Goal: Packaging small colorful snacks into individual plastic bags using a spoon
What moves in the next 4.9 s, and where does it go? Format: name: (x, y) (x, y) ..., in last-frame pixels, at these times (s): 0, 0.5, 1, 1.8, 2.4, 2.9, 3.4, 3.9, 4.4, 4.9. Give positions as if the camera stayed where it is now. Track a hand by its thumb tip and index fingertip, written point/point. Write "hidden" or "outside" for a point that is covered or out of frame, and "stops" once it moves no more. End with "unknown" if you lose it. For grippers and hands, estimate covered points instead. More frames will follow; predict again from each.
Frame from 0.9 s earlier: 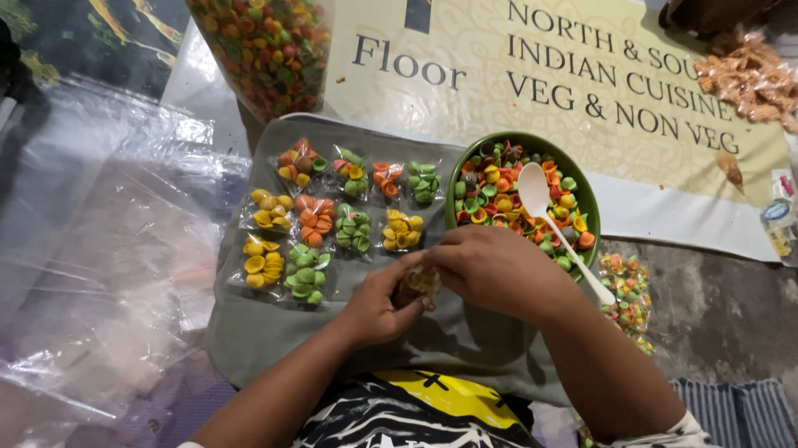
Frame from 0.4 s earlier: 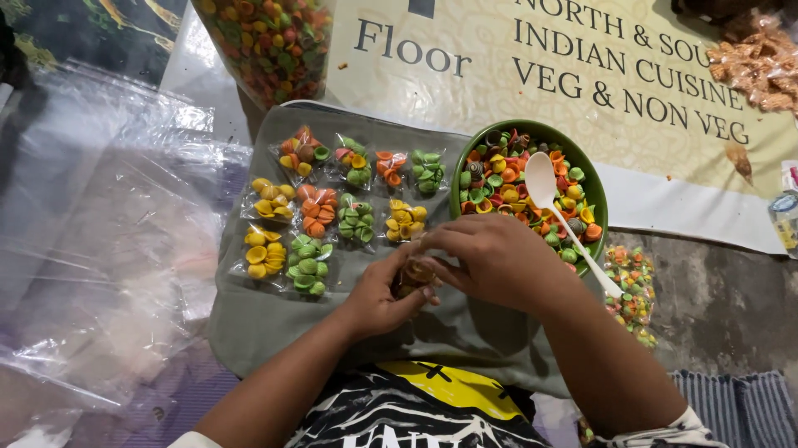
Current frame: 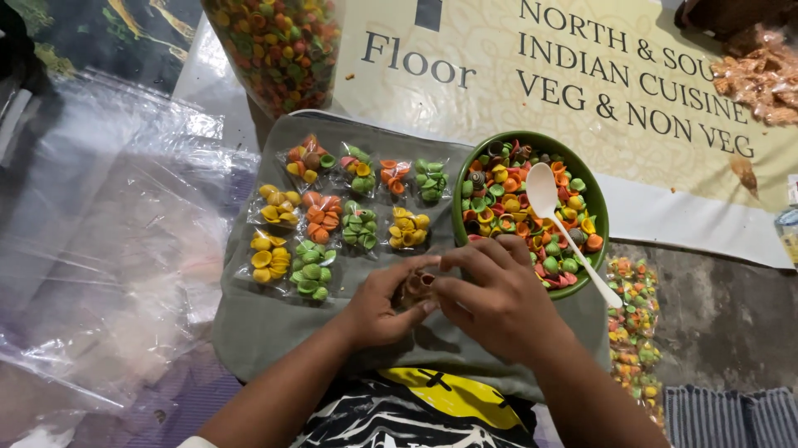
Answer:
small clear bag of brown snacks: (418, 289) (427, 321) (421, 354) (414, 383) (414, 399) (418, 390) (404, 338) (389, 290) (379, 270) (364, 256)
left hand: (432, 302)/(440, 260) (437, 338)/(443, 317) (416, 346)/(421, 327) (407, 349)/(414, 336) (389, 379)/(414, 362) (393, 381)/(405, 363) (384, 343)/(391, 329) (378, 312)/(374, 271) (367, 292)/(364, 252) (380, 297)/(364, 259)
right hand: (433, 287)/(434, 285) (448, 334)/(458, 287) (436, 343)/(423, 335) (428, 343)/(422, 339) (432, 379)/(429, 366) (433, 373)/(429, 360) (417, 345)/(413, 330) (389, 316)/(383, 304) (384, 293)/(391, 293) (370, 278)/(378, 285)

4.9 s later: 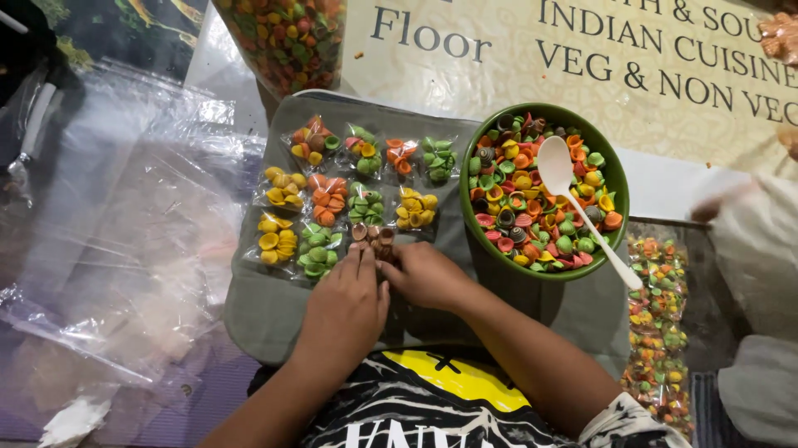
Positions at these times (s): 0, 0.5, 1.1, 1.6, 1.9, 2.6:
left hand: (386, 285)/(370, 246) (376, 275)/(376, 265) (376, 280)/(372, 259) (138, 224)/(111, 212) (202, 274)/(182, 269) (219, 280)/(223, 278)
right hand: (377, 265)/(386, 272) (383, 274)/(398, 275) (446, 343)/(451, 334) (449, 314)/(450, 315) stops

